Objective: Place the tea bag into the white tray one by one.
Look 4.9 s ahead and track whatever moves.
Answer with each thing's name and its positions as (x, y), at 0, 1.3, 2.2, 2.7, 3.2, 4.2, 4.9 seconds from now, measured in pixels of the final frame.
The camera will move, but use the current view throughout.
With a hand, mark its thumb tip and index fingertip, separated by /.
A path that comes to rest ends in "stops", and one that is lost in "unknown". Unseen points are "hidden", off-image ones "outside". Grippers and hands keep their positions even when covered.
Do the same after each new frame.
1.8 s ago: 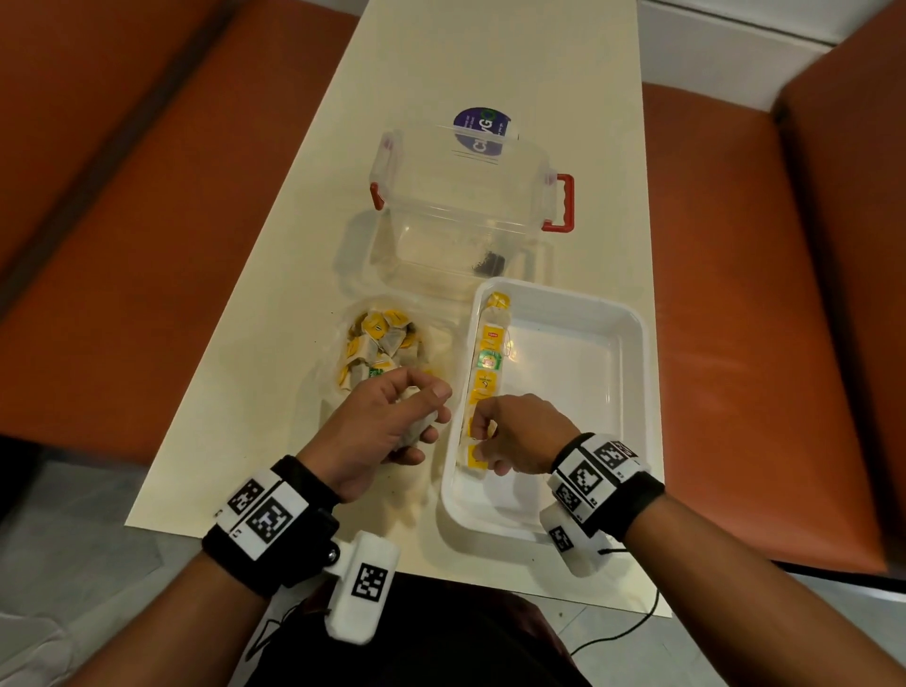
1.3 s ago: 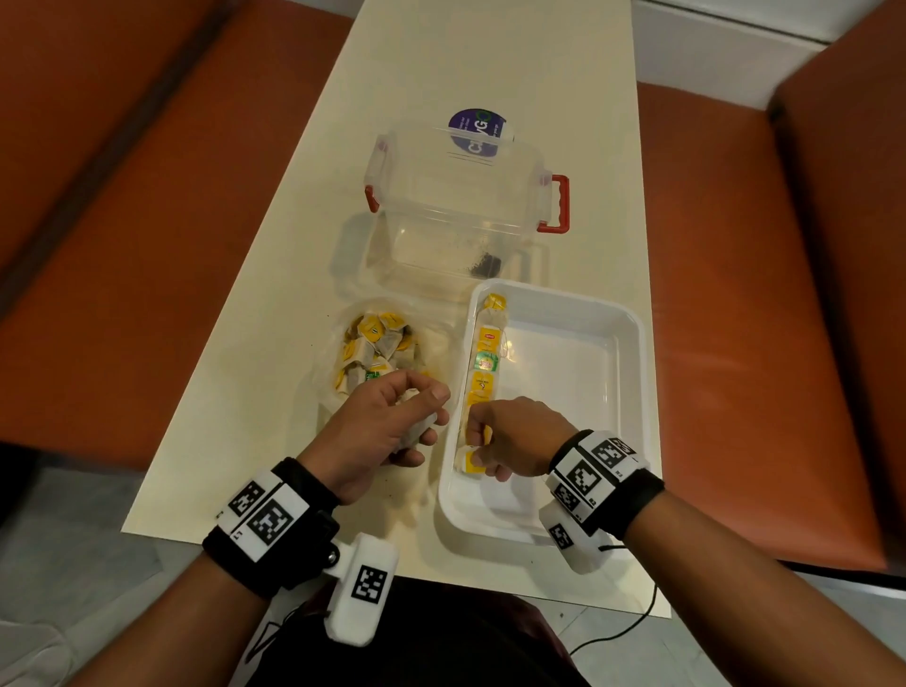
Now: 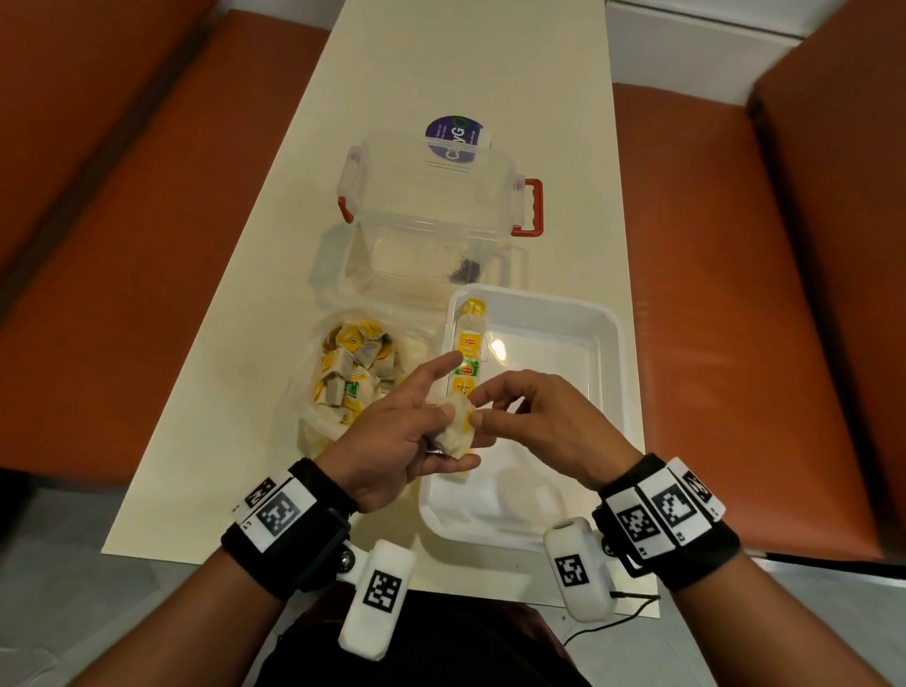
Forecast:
tea bag with yellow TEA tag: (456, 426) (485, 426) (452, 473) stops
plain beige tea bag: hidden hidden (390, 452) (386, 429) (384, 414) (484, 413) (522, 354)
left hand: (456, 407)/(465, 352) (449, 420)/(454, 414) (409, 430)/(420, 410) (394, 416)/(413, 390) (383, 423)/(409, 384) (476, 414)/(480, 388) (494, 392)/(482, 364)
right hand: (471, 411)/(468, 403) (493, 418)/(500, 416) (461, 472)/(463, 464) (458, 467)/(466, 458) (461, 463)/(476, 453) (502, 413)/(503, 413) (529, 360)/(528, 359)

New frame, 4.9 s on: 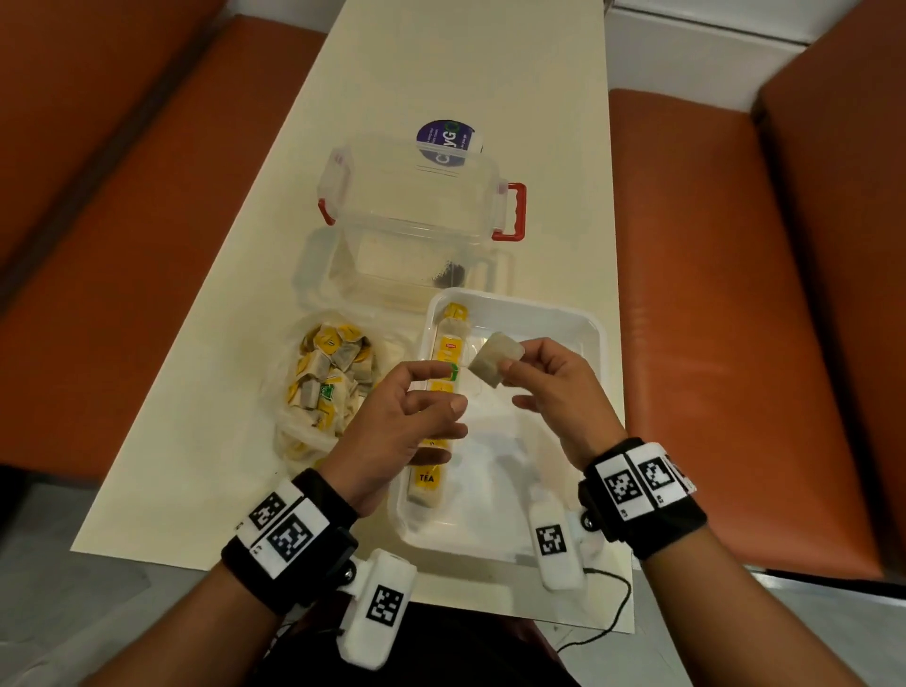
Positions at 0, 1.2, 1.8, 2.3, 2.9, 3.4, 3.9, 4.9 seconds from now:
plain beige tea bag: (494, 358) (483, 327) (480, 332) (476, 324) stops
clear plastic bag of tea bags: (330, 377) (330, 377) (330, 377) (347, 383) (345, 388) (340, 394) (348, 394) (336, 397)
left hand: (462, 397)/(453, 368) (370, 414)/(376, 409) (334, 396)/(341, 393) (369, 393)/(374, 373) (371, 382)/(361, 385) (352, 376)/(345, 375) (375, 369)/(370, 348) (350, 366)/(354, 351)
right hand: (503, 365)/(503, 364) (488, 329)/(493, 337) (482, 337)/(498, 335) (411, 371)/(441, 390) (409, 382)/(424, 396) (405, 377)/(424, 396) (403, 378)/(420, 394) (392, 376)/(409, 390)

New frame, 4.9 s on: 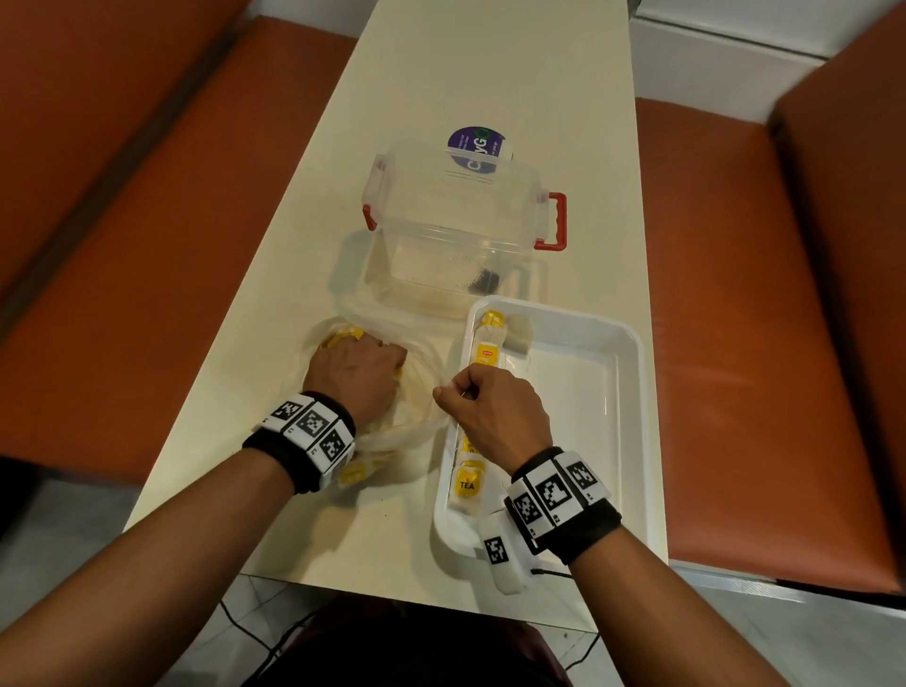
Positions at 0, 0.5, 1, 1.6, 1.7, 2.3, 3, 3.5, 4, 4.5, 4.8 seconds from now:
clear plastic bag of tea bags: (379, 404) (374, 414) (368, 426) (362, 434) (363, 434) (361, 431) (335, 377) stops
handful of tea bags: hidden hidden (382, 393) (375, 403) (377, 401) (368, 373) (351, 368) (389, 389) (413, 380) (432, 379) (459, 387)
plain beige tea bag: hidden hidden hidden hidden hidden hidden hidden (423, 367) (463, 360) (498, 359) (511, 365)
left hand: (391, 373)/(393, 357) (388, 390)/(394, 363) (384, 416)/(389, 377) (380, 420)/(380, 395) (390, 409)/(381, 391) (390, 365)/(365, 365) (358, 332)/(359, 337) (396, 348)/(415, 344) (426, 354)/(434, 343) (446, 363)/(452, 353) (497, 365)/(492, 362)
right hand: (437, 384)/(455, 399) (438, 389)/(455, 403) (437, 389)/(454, 404) (432, 393)/(450, 406) (432, 394)/(450, 406) (429, 390)/(446, 404) (407, 359)/(424, 354) (443, 355)/(438, 361) (488, 346)/(479, 352) (505, 360)/(498, 356) (512, 367)/(512, 364)

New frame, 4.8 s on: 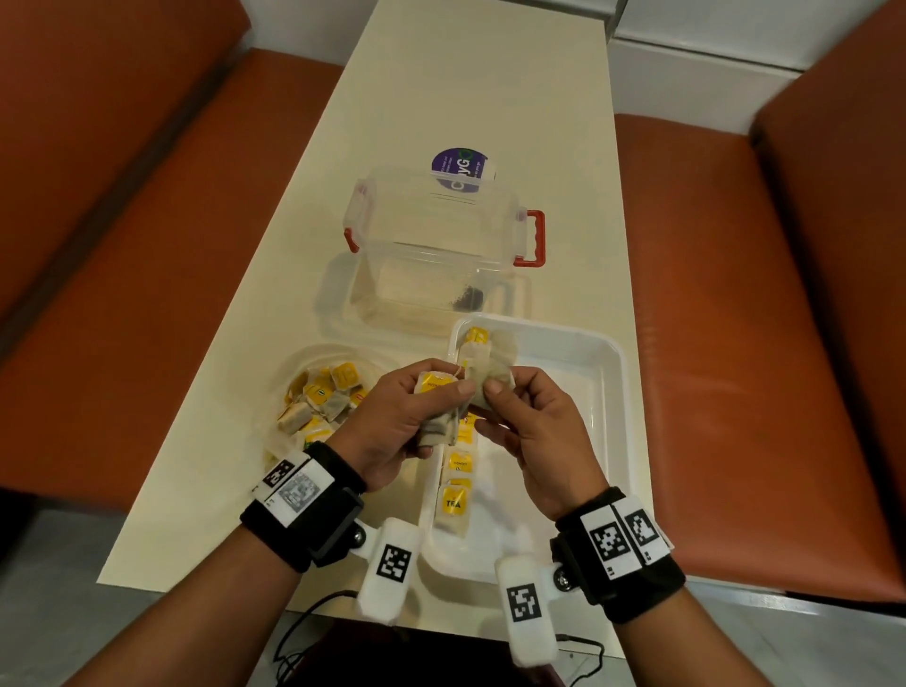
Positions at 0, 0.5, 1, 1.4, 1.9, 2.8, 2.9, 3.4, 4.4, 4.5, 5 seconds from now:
handful of tea bags: (436, 407) (453, 379) (425, 381) (411, 406) (408, 410) (411, 406) (413, 405) (421, 404) (438, 406) stops
plain beige tea bag: (488, 382) (509, 390) (527, 358) (503, 360) (502, 359) (504, 358) (505, 359) (500, 360) hidden hidden hidden
left hand: (473, 383)/(468, 380) (485, 372)/(483, 377) (458, 361)/(453, 367) (443, 383)/(439, 390) (440, 387)/(438, 394) (425, 370)/(449, 374) (426, 367)/(452, 372) (427, 377)/(464, 368) (458, 378)/(478, 368) (456, 376)/(478, 364) (480, 375)/(474, 378)
right hand: (489, 385)/(489, 382) (508, 396)/(512, 393) (525, 369)/(526, 364) (495, 368)/(503, 368) (497, 366)/(516, 362) (504, 366)/(524, 359) (504, 366)/(526, 360) (501, 369)/(515, 363) (492, 375)/(485, 376) (496, 375)/(487, 372) (483, 386)/(484, 384)

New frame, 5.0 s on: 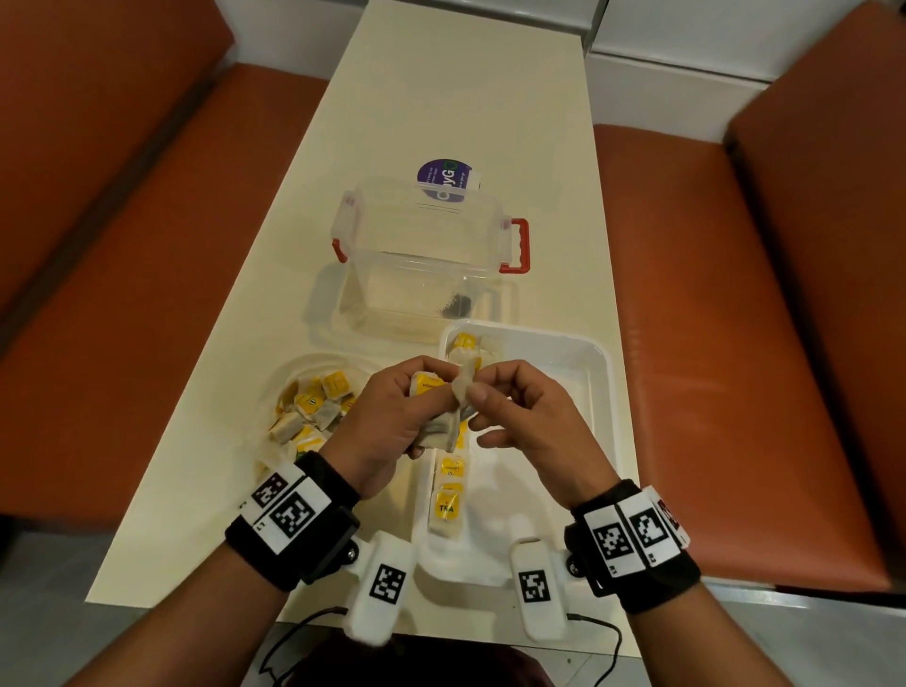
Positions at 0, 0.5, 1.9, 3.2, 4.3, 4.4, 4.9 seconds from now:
handful of tea bags: (435, 414) (437, 418) (451, 449) (430, 425) (466, 397) (467, 398) (447, 383)
tea bag with yellow tag on string: (464, 382) (486, 396) (498, 322) (526, 333) (516, 359) (512, 359) (508, 343)
left hand: (470, 378)/(464, 381) (461, 379)/(451, 389) (490, 448)/(490, 436) (460, 381)/(445, 405) (506, 381)/(493, 384) (507, 383)/(491, 389) (479, 367)/(472, 357)
right hand: (472, 389)/(474, 387) (494, 383)/(487, 389) (516, 299)/(509, 303) (527, 321)/(523, 323) (501, 354)/(503, 353) (492, 359)/(492, 355) (504, 348)/(506, 348)

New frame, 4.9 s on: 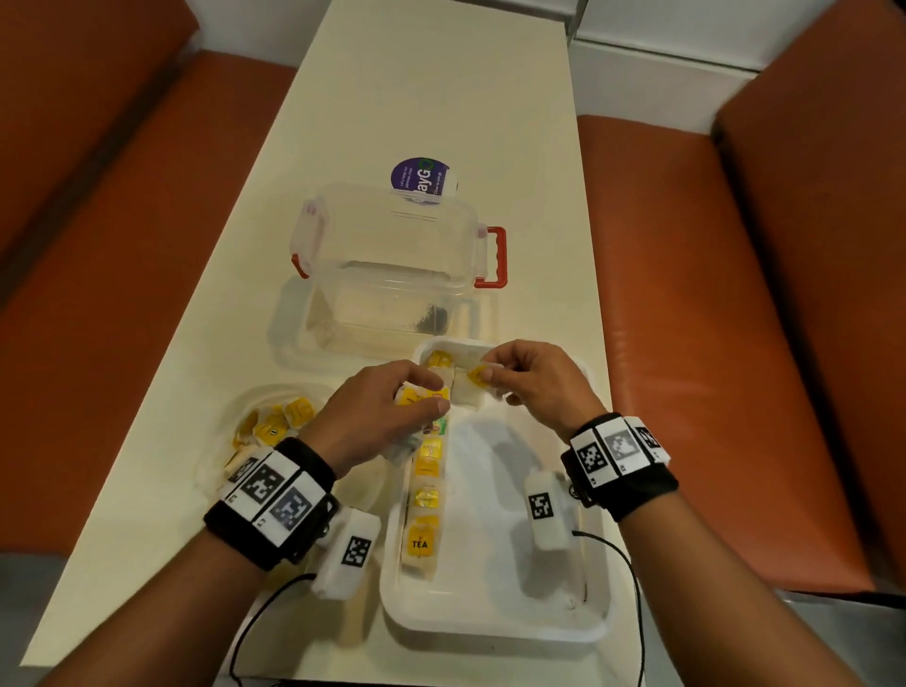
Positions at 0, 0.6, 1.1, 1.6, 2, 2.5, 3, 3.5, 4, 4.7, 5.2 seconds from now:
handful of tea bags: (416, 415) (376, 422) (379, 429) (382, 432) (381, 438) (396, 447) (404, 478) (403, 502) (410, 508) (414, 493) (365, 510)
tea bag with yellow tag on string: (478, 380) (465, 393) stops
tea bag with yellow tag: hidden hidden hidden hidden hidden (420, 419) (449, 430) (456, 433) (467, 446) (473, 428) (472, 424)
left hand: (451, 398)/(444, 385) (416, 403)/(413, 407) (419, 407)/(415, 415) (419, 408)/(415, 419) (397, 381)/(412, 407) (408, 381)/(439, 387) (439, 420)/(459, 424) (445, 445)/(454, 449) (461, 459)/(465, 454) (447, 451)/(453, 440) (380, 433)/(391, 472)
right hand: (480, 372)/(481, 371) (470, 385)/(473, 385) (466, 384)/(474, 376) (476, 400)/(488, 382) (481, 392)/(488, 379) (433, 408)/(437, 413) (464, 417)/(461, 421) (466, 427)/(464, 418) (468, 423)/(469, 419) (479, 412)/(478, 402) (474, 413)/(472, 406)

